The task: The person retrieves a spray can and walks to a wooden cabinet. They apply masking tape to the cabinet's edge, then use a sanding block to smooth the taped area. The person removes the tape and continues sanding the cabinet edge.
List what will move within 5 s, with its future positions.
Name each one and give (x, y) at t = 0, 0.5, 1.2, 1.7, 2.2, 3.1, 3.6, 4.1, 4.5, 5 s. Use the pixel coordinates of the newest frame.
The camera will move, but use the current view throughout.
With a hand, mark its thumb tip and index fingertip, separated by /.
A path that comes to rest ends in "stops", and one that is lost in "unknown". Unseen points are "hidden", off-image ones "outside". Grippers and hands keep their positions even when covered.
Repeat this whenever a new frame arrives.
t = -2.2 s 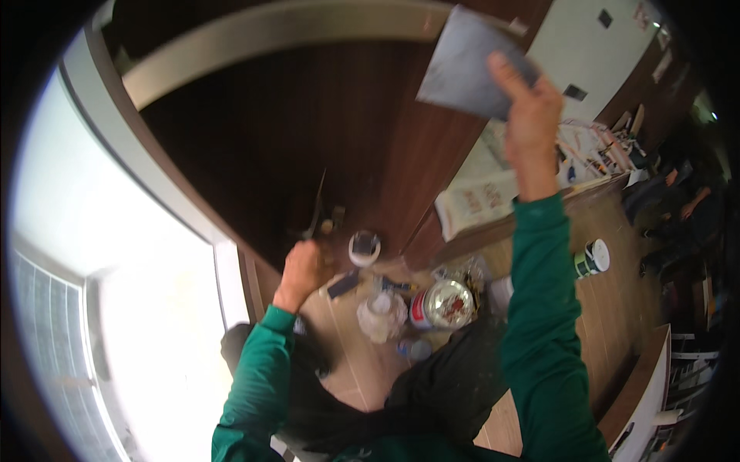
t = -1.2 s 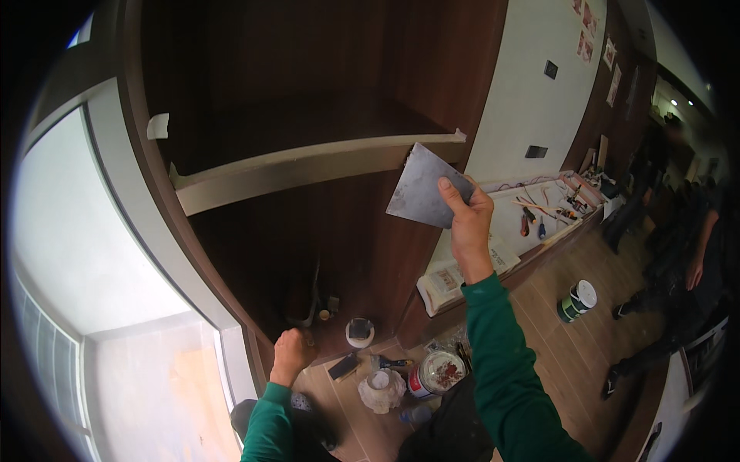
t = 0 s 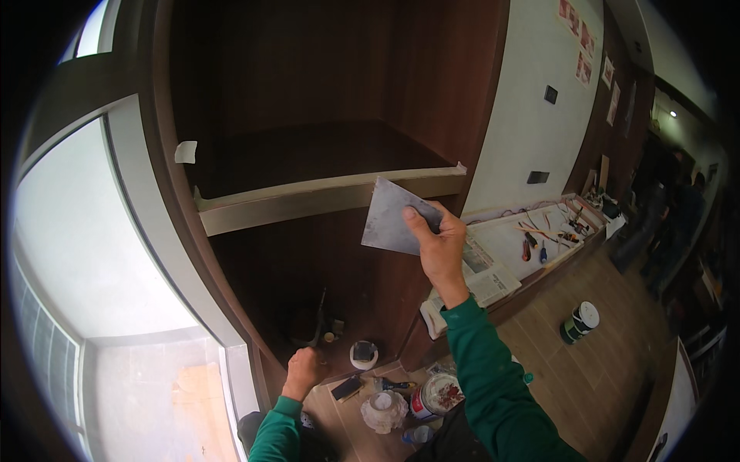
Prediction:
grey metal putty scraper: (397, 218) (414, 221) (400, 220) (407, 220) (396, 221) (384, 224) (334, 350) (390, 301) (432, 259) (423, 221)
right hand: (408, 209)/(408, 207) (428, 214)/(427, 212) (415, 212)/(413, 209) (422, 212)/(420, 211) (410, 213)/(409, 210) (394, 217)/(394, 212) (346, 356)/(345, 346) outside (446, 253)/(442, 248) (441, 213)/(438, 207)

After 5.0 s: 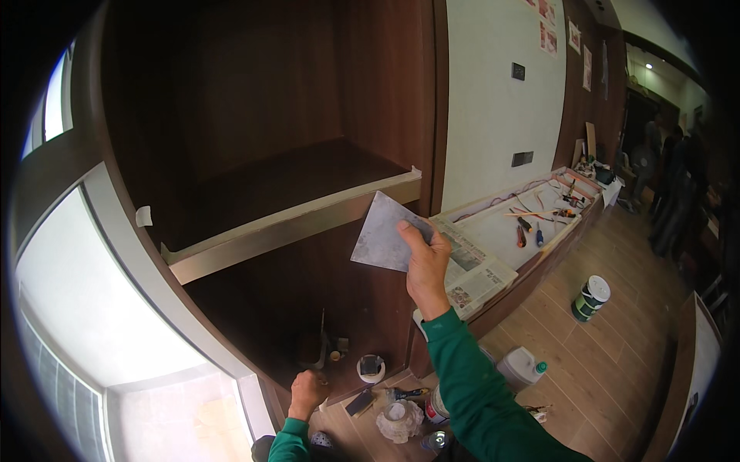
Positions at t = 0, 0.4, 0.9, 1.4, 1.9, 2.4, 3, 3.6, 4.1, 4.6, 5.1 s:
grey metal putty scraper: (386, 234) (380, 238) (381, 237) (379, 238) (378, 237) (371, 239) (374, 235) (356, 242) (335, 250) (337, 250) (310, 255)
right hand: (403, 223)/(400, 216) (397, 225)/(396, 219) (399, 224)/(398, 218) (396, 225)/(395, 220) (394, 225)/(394, 220) (387, 227)/(388, 222) (386, 226)/(387, 220) (371, 229)/(371, 224) (345, 238)/(348, 230) (349, 239)/(350, 230) (318, 242)/(321, 233)

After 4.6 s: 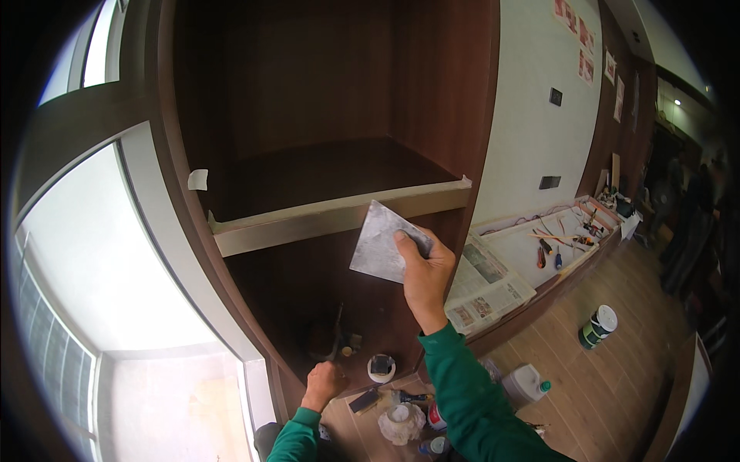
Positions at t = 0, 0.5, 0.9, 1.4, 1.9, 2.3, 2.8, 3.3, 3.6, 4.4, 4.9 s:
grey metal putty scraper: (384, 244) (358, 245) (340, 250) (321, 253) (306, 254) (296, 254) (267, 259) (244, 262) (301, 315) (390, 453) (398, 416)
left hand: (346, 379)/(342, 373) (347, 377)/(341, 374) (347, 378)/(342, 374) (349, 378)/(344, 373) (349, 378)/(343, 374) (351, 379)/(345, 374) (351, 375)/(344, 371) (351, 374)/(346, 370) (343, 376)/(335, 373) (328, 371)/(321, 362) (331, 370)/(326, 361)
right hand: (398, 234)/(398, 226) (370, 233)/(372, 225) (351, 239)/(354, 229) (330, 244)/(333, 233) (315, 243)/(318, 231) (306, 242)/(310, 230) (276, 245)/(278, 235) (255, 250)/(257, 239) (313, 310)/(315, 297) (384, 439)/(386, 440) (407, 405)/(416, 400)

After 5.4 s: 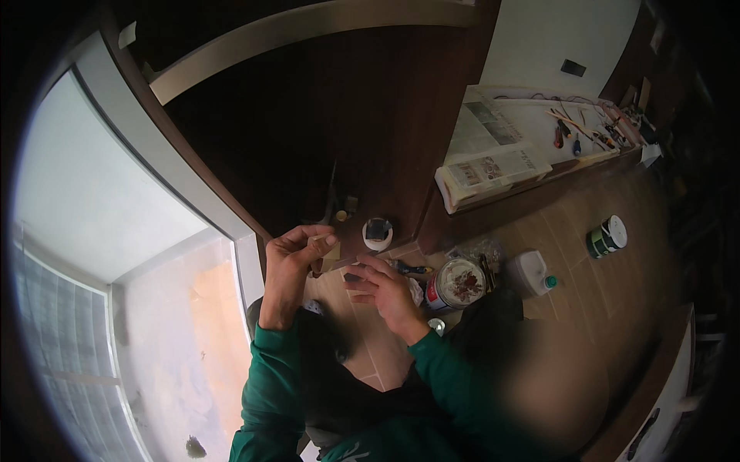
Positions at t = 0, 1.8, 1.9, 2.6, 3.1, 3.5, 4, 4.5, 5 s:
strip of beige masking tape: (330, 248) (376, 265) (376, 267) (388, 273) (391, 287) (397, 293) (397, 287) (415, 273) (422, 280)
left hand: (332, 236)/(332, 232) (337, 250)/(333, 250) (344, 252)/(337, 251) (402, 273)/(380, 255) (421, 317)/(398, 260) (423, 320)/(417, 268) (422, 324)/(415, 252) (395, 299)/(398, 273) (411, 303)/(414, 282)
right hand: (369, 267)/(359, 257) (423, 289)/(425, 268) (421, 290)/(422, 269) (397, 297)/(400, 255) (420, 290)/(411, 264) (415, 298)/(404, 297) (411, 296)/(406, 294) (423, 290)/(423, 283) (433, 285)/(419, 285)

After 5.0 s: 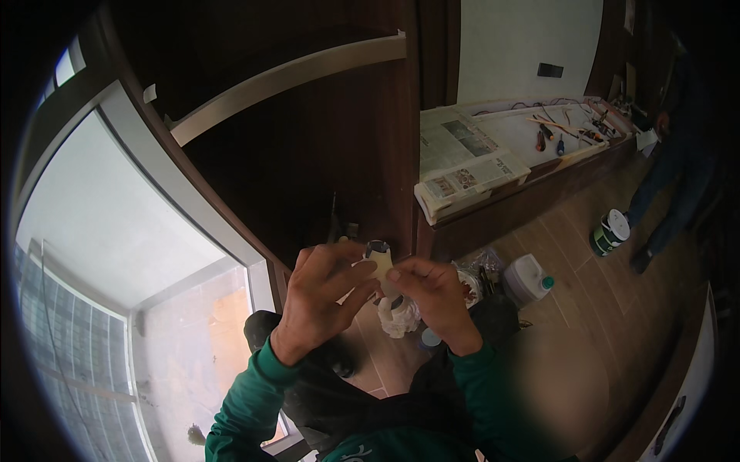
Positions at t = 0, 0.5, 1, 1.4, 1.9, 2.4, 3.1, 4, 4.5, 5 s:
left hand: (372, 289)/(368, 268) (360, 289)/(363, 276) (356, 284)/(361, 272) (355, 280)/(358, 267) (352, 283)/(354, 272) (355, 292)/(350, 266) (376, 288)/(373, 280) (351, 279)/(364, 278) (352, 300)/(372, 290) (355, 300)/(372, 295)
right hand: (392, 275)/(383, 277) (387, 278)/(376, 277) (384, 276)/(372, 277) (376, 287)/(374, 286) (387, 290)/(387, 281) (390, 288)/(392, 282) (395, 292)/(398, 281) (379, 312)/(397, 285) (397, 276)/(391, 259) (389, 280)/(383, 270)

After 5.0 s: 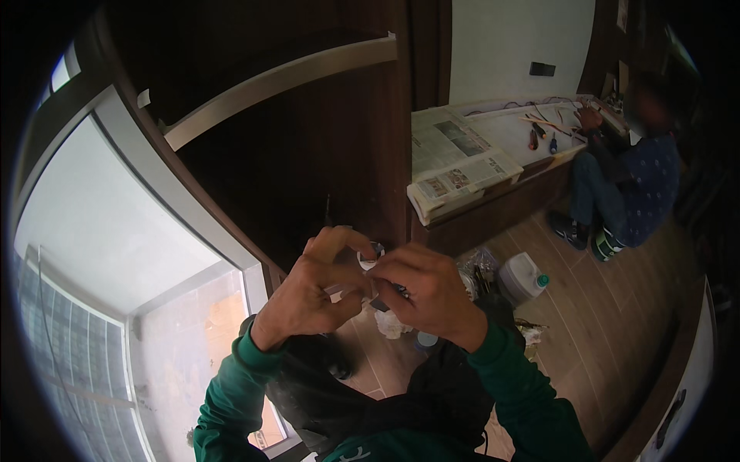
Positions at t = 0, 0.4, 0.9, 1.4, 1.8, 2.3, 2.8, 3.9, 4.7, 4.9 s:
strip of beige masking tape: (367, 281) (372, 284) (375, 280) (389, 280) (394, 281) (397, 276) (406, 279) (408, 288) (401, 289) (399, 288)
left hand: (349, 301)/(365, 296) (349, 308)/(360, 301) (347, 312)/(354, 285) (373, 291)/(373, 264) (373, 279)/(380, 262) (371, 265)/(379, 251) (384, 275)/(388, 259) (389, 284)/(397, 274) (385, 274)/(393, 271) (383, 273)/(389, 269)
right hand: (382, 280)/(376, 271) (380, 268)/(379, 273) (394, 260)/(392, 254) (404, 273)/(399, 265) (408, 274)/(404, 265) (413, 267)/(409, 255) (413, 282)/(411, 273) (411, 290)/(405, 280) (409, 290)/(408, 285) (411, 289)/(408, 287)

